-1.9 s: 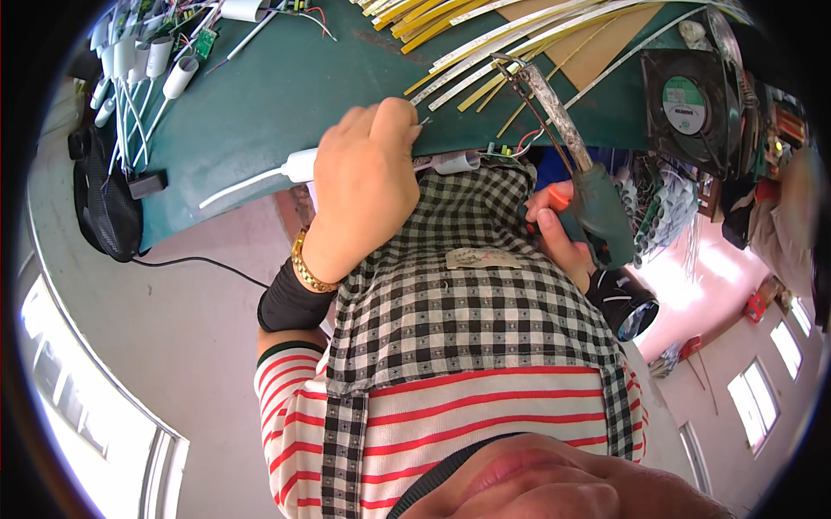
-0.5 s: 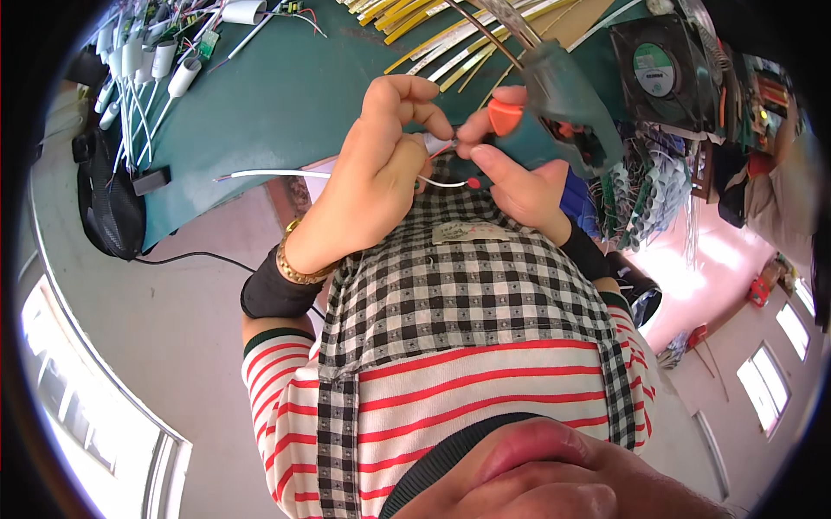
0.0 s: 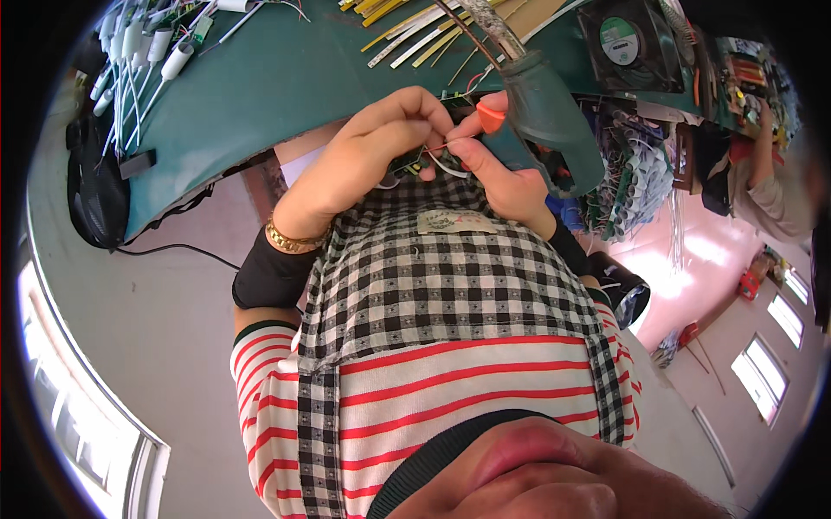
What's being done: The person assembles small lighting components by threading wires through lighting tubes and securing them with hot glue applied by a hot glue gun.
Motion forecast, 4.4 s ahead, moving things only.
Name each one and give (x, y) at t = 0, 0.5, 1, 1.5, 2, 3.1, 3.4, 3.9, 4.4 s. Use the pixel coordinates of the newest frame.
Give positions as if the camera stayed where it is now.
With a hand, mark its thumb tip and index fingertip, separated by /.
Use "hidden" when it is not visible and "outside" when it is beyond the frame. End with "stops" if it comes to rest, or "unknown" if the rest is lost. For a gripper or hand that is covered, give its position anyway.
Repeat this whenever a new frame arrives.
green soldering gun with orange trigger: (535, 91) (540, 77) (487, 74) (433, 119) (486, 140) (578, 84) (555, 123) (546, 167) (541, 170)
white lamp socket with cable and circuit board: (396, 170) (399, 192) (422, 206) (440, 212) (437, 204) outside outside outside hidden
left hand: (420, 138)/(448, 127) (455, 146)/(455, 169) (463, 141)/(480, 174) (497, 168)/(487, 184) (475, 137)/(489, 155) (59, 148)/(61, 142) (356, 92)/(355, 89) (363, 102)/(363, 97) (367, 104)/(366, 97)
right hand: (452, 155)/(475, 102) (470, 138)/(490, 90) (479, 133)/(476, 103) (481, 157)/(462, 123) (504, 159)/(471, 121) (521, 118)/(538, 87) (501, 155)/(516, 118) (496, 192)/(501, 156) (504, 210)/(495, 181)

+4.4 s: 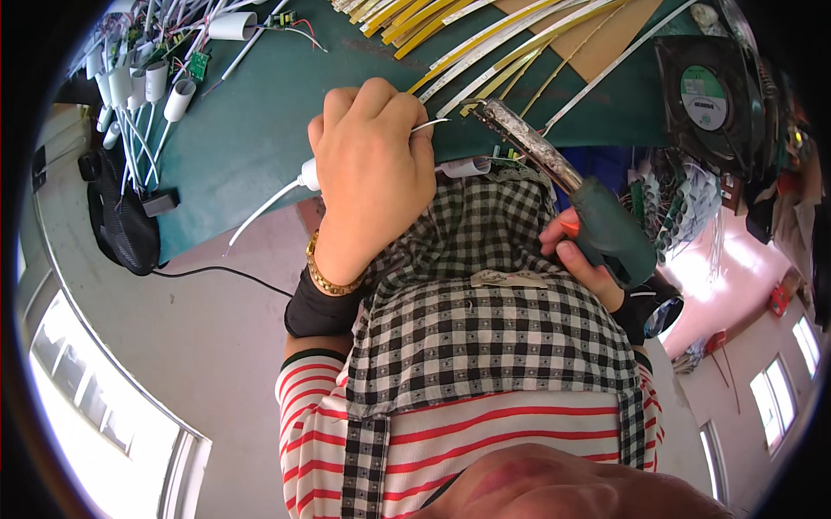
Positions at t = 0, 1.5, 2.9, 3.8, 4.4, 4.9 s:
green soldering gun with orange trigger: (600, 210) (594, 220) (588, 209) (621, 211) stops
right hand: (557, 248)/(552, 217) (555, 244)/(553, 216) (550, 247)/(547, 233) (567, 242)/(571, 202) unknown

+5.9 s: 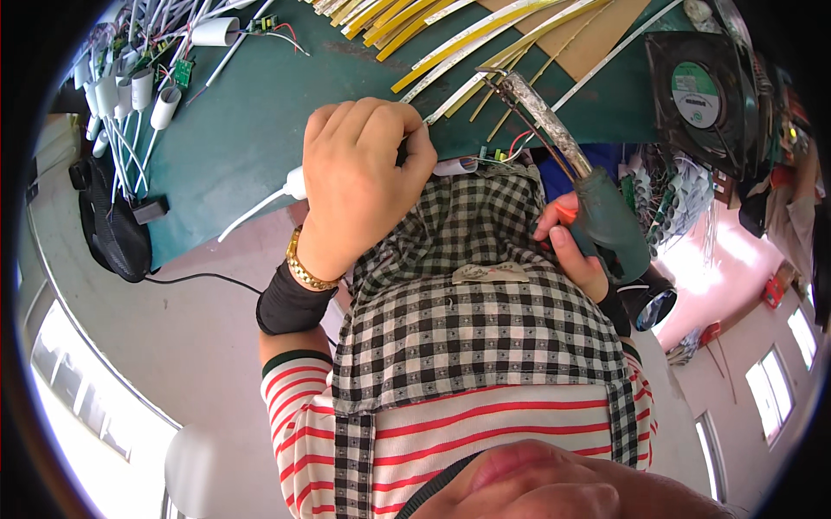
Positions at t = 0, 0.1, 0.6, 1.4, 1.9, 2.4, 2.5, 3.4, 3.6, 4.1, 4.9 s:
green soldering gun with orange trigger: (602, 202) (602, 202) (597, 215) (615, 234) (637, 215) (643, 195) (645, 188) (655, 200) (660, 211) (663, 222) (678, 203)
white lamp socket with cable and circuit board: (297, 183) (302, 188) (302, 189) (300, 178) (302, 177) (302, 172) (301, 172) (299, 161) (319, 162) (413, 174) hidden
white and yellow LED strip: (513, 54) (513, 54) (513, 54) (513, 54) (513, 54) (513, 54) (513, 54) (517, 41) (539, 64) (570, 81) (561, 100)
left hand: (416, 132)/(415, 131) (416, 129)/(415, 129) (415, 129)/(412, 131) (416, 123)/(411, 123) (413, 124)/(410, 125) (417, 119)/(415, 120) (418, 118)/(416, 119) (416, 121)/(412, 115) (432, 149)/(432, 145) (413, 209)/(415, 200) (390, 114)/(389, 101)
right hand: (551, 234)/(556, 200) (552, 235)/(555, 200) (548, 240)/(545, 223) (552, 242)/(559, 221) (576, 232)/(590, 192) (584, 214)/(598, 174) (589, 211)/(601, 170) (602, 219)/(617, 183) (607, 222)/(625, 188) (608, 228)/(628, 198) (626, 206)/(641, 175)

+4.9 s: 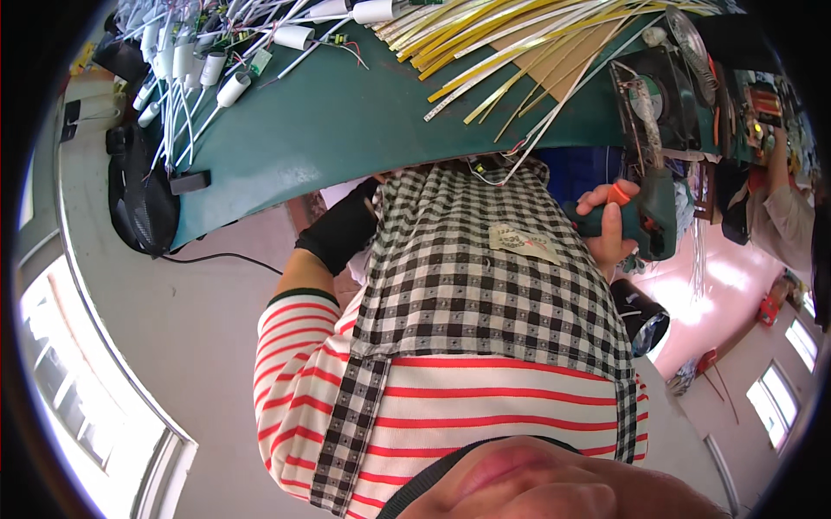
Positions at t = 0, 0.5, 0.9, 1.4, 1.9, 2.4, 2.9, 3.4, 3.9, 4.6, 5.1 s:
green soldering gun with orange trigger: (656, 197) (665, 200) (649, 196) (642, 199) (635, 211) (631, 214) (633, 218) (641, 213) (643, 225) (643, 188) (656, 194)
left hand: (398, 143)/(398, 132) (418, 126)/(420, 115) (415, 126)/(418, 115) (422, 143)/(428, 134) (440, 150)/(448, 144) (433, 147)/(438, 145) (393, 143)/(396, 136) (448, 221)/(434, 229) (418, 176)/(432, 165) (430, 66)/(448, 42) outside
right hand: (611, 206)/(622, 179) (617, 207)/(633, 177) (604, 212)/(616, 182) (600, 214)/(610, 186) (594, 222)/(605, 197) (592, 226)/(603, 201) (592, 232)/(605, 206) (599, 224)/(610, 196) (603, 234)/(615, 208) (599, 206)/(608, 175) (608, 210)/(621, 178)

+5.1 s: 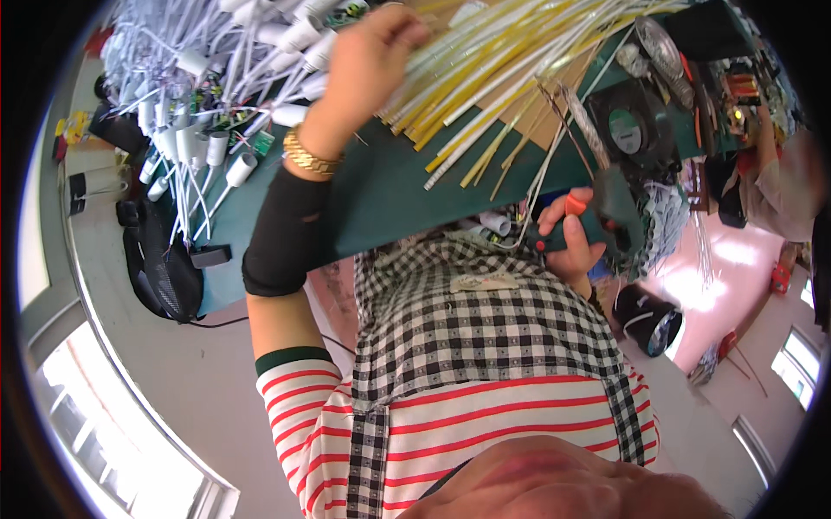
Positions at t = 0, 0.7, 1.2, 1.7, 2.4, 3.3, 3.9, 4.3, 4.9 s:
green soldering gun with orange trigger: (613, 192) (598, 208) (574, 248) (563, 257) (567, 258) (579, 249) (591, 234) (595, 225) (596, 209)
white lamp socket with cable and circuit board: hidden (350, 240) (336, 244) (332, 245) (333, 243) (333, 248) (334, 238) stops
left hand: (420, 32)/(421, 26) (420, 215)/(420, 208) (402, 216)/(403, 209) (397, 227)/(396, 220) (403, 222)/(402, 216) (397, 218)/(397, 212) (397, 212)/(395, 207) (396, 212)/(395, 207) (409, 218)/(405, 207)
right hand: (571, 220)/(578, 188) (561, 237)/(561, 205) (535, 274)/(523, 260) (529, 289)/(522, 267) (529, 288)/(527, 270) (541, 285)/(531, 272) (552, 266)/(539, 250) (556, 260)/(553, 223) (560, 244)/(558, 209)

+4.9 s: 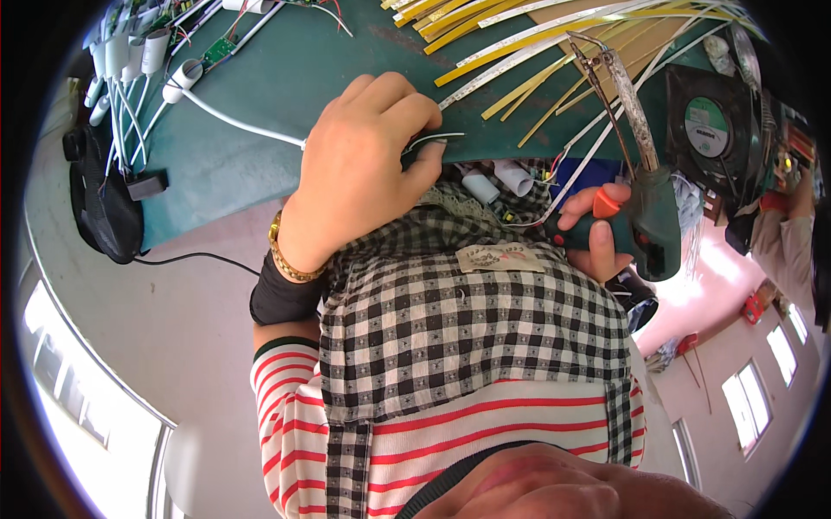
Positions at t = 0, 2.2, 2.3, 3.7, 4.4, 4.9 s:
green soldering gun with orange trigger: (654, 204) (623, 187) (624, 187) (588, 213) (573, 212) (610, 218)
left hand: (424, 138)/(423, 123) (414, 105)/(419, 100) (414, 106)/(417, 102) (415, 110)/(411, 106) (423, 114)/(415, 112) (422, 113)/(415, 110)
right hand: (601, 224)/(612, 183) (574, 225)/(578, 176) (573, 224)/(575, 176) (546, 236)/(543, 220) (532, 239)/(531, 214) (555, 244)/(553, 212)

